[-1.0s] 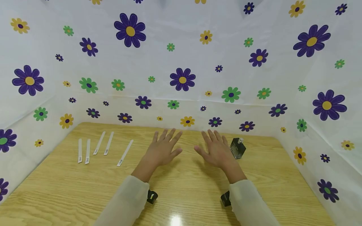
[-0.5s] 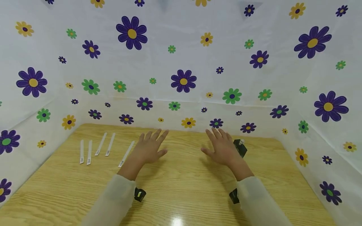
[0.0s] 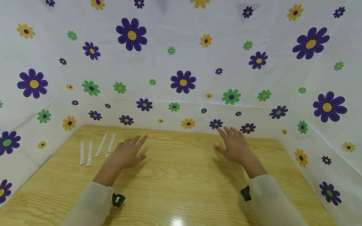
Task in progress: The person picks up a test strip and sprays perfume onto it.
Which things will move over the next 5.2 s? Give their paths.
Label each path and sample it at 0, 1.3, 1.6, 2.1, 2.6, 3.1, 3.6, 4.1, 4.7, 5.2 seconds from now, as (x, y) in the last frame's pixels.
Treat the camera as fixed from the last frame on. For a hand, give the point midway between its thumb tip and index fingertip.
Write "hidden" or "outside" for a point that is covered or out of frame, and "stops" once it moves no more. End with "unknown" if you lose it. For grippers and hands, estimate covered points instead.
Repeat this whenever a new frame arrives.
dark glass perfume bottle: (239, 150) (239, 150) (239, 150) (238, 149) (237, 150) (236, 150) (232, 144) (227, 138) (218, 139) (213, 139)
white paper test strip: (127, 154) (127, 154) (127, 154) (127, 153) (126, 153) (126, 153) (131, 151) (140, 143) (160, 140) (172, 138)
left hand: (149, 144) (125, 161) (124, 161) (125, 160) (124, 157) (124, 156) (127, 154) (135, 148) (154, 146) (165, 144)
right hand: (217, 137) (235, 145) (236, 147) (235, 147) (233, 148) (232, 148) (229, 142) (223, 134) (216, 135) (210, 135)

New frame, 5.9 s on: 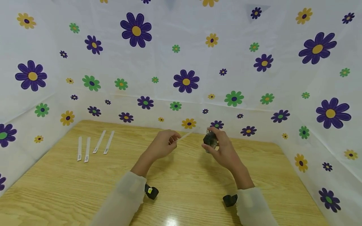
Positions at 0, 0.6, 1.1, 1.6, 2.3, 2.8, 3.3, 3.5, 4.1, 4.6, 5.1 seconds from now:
white paper test strip: (185, 135) (190, 134) (190, 134) (191, 135) (190, 136) (190, 137) (190, 136) (190, 136) (182, 135) (162, 136) (158, 138)
left hand: (179, 140) (184, 139) (185, 140) (186, 141) (186, 141) (186, 141) (186, 141) (186, 141) (178, 140) (161, 140) (156, 144)

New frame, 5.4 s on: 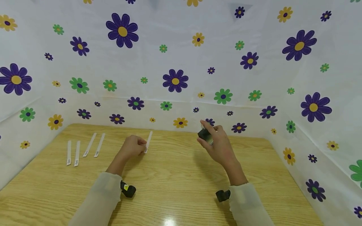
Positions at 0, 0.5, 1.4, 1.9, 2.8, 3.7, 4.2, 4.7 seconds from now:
left hand: (148, 145) (145, 143) (132, 141) (113, 144) (86, 150) (78, 154) (73, 153) (71, 153)

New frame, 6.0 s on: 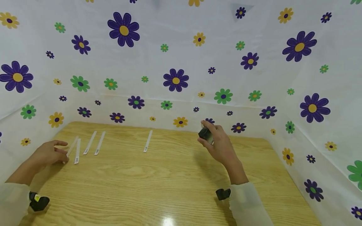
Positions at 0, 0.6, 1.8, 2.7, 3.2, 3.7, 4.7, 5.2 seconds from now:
white paper test strip: (72, 147) (79, 135) (132, 128) (171, 131) (180, 135) stops
left hand: (73, 150) (81, 139) (132, 132) (167, 139) (175, 143) stops
right hand: (200, 131) (200, 131) (199, 131) (199, 131) (197, 132) (194, 133) stops

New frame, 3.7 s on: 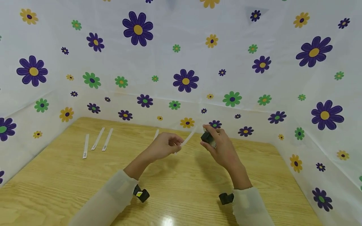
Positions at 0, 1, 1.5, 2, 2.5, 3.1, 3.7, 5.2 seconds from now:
white paper test strip: (189, 136) (188, 136) (188, 135) (184, 133) (161, 130) (151, 136) (150, 137) (149, 140)
left hand: (183, 145) (183, 144) (183, 144) (178, 142) (160, 134) (151, 139) (150, 140) (118, 130)

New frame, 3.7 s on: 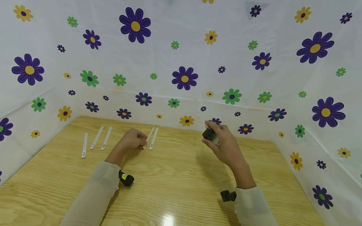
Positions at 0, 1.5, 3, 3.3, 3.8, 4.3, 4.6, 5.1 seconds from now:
left hand: (149, 139) (117, 129) (89, 147) (90, 146) (91, 147) (87, 147) stops

